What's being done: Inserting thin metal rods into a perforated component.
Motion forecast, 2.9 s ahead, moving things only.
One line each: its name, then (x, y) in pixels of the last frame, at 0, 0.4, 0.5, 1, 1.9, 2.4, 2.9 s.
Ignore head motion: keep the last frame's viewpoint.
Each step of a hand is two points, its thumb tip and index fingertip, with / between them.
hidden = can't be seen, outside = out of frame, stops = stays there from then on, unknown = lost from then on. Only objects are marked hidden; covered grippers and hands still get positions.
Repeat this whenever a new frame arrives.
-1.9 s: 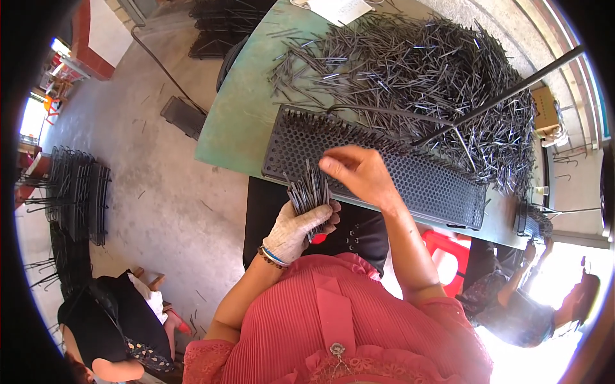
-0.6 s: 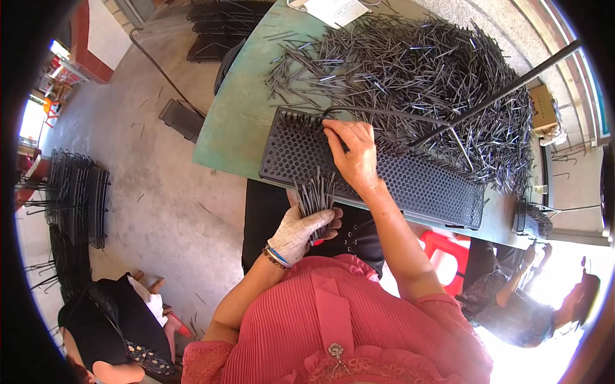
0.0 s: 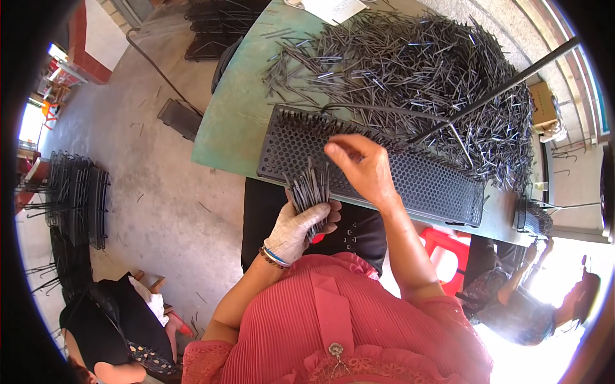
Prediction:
few thin dark metal rods: hidden (334, 179) (335, 182) (345, 168) hidden hidden hidden
right hand: (329, 151)/(333, 142) (337, 157)/(333, 155) (335, 158)/(332, 155) (357, 139)/(353, 136) (336, 132)/(339, 121) (338, 130)/(340, 121) (335, 173)/(334, 171)

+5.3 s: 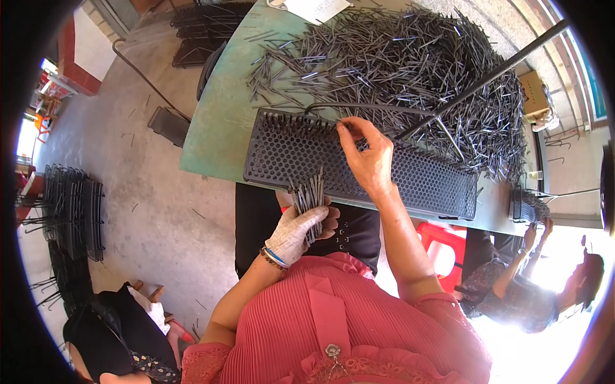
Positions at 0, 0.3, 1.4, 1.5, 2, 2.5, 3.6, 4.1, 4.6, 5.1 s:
bundle of thin dark metal rods: hidden (309, 199) (310, 198) (309, 199) (312, 197) (314, 198) (318, 202) stops
few thin dark metal rods: (336, 122) (341, 125) (348, 138) (348, 138) (349, 119) hidden hidden hidden hidden hidden
few thin dark metal rods: hidden hidden hidden hidden hidden hidden (353, 171) (370, 128) hidden hidden
right hand: (342, 130)/(347, 120) (340, 134)/(344, 118) (344, 136)/(347, 122) (344, 137)/(346, 123) (354, 128)/(356, 114) (352, 130)/(353, 118) (366, 156)/(365, 150) (367, 132)/(368, 123) (349, 140)/(352, 125) (351, 142)/(353, 127)

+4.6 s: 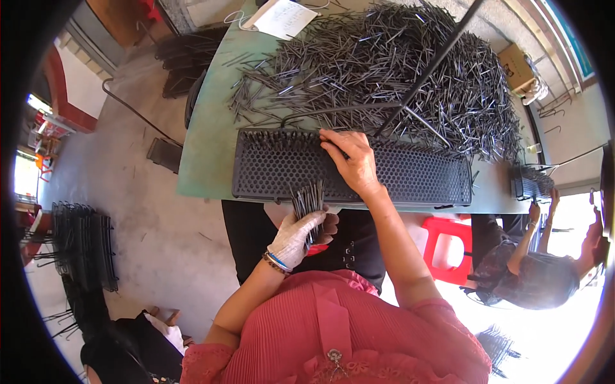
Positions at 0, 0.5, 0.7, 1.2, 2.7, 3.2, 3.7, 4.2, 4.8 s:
right hand: (327, 146)/(326, 131) (328, 147)/(327, 133) (329, 145)/(328, 132) (332, 167)/(336, 157) (356, 136)/(359, 129) (340, 141)/(343, 132) (341, 144)/(344, 135) (338, 150)/(336, 140) (318, 187)/(318, 182)

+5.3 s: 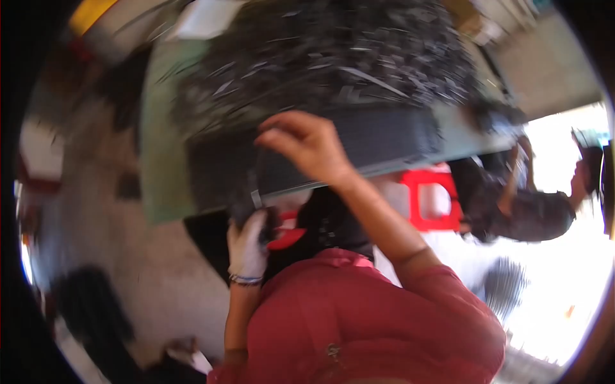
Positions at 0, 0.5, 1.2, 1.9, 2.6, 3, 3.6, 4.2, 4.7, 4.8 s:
bundle of thin dark metal rods: (246, 204) (170, 221) (203, 221) (223, 224) (223, 225) (222, 226) (221, 224) (218, 223) (225, 216) (223, 217)
few thin dark metal rods: (259, 161) (181, 144) hidden hidden hidden hidden hidden hidden hidden hidden
left hand: (258, 213)/(262, 207) (182, 217)/(187, 211) (216, 223)/(224, 221) (235, 228)/(244, 228) (235, 230)/(242, 227) (233, 231)/(242, 226) (232, 228)/(241, 221) (228, 228)/(235, 219) (237, 222)/(243, 212) (235, 222)/(241, 211)
right hand: (264, 138)/(259, 130) (191, 140)/(192, 133) (193, 162)/(184, 155) (199, 161)/(189, 153) (199, 158)/(192, 154) (196, 155)/(194, 152) (184, 158)/(182, 155) (190, 165)/(188, 157) (223, 183)/(224, 181) (220, 163)/(220, 162)

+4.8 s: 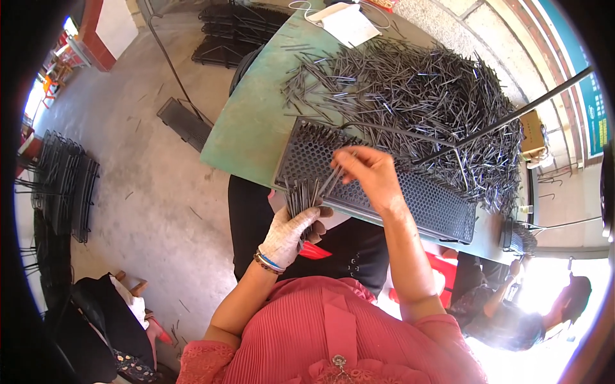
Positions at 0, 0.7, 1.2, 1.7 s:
few thin dark metal rods: (332, 180) (309, 118) (306, 118) hidden
right hand: (339, 156)/(334, 155) (314, 130)/(316, 122) (317, 135)/(321, 125) (318, 177)/(320, 174)

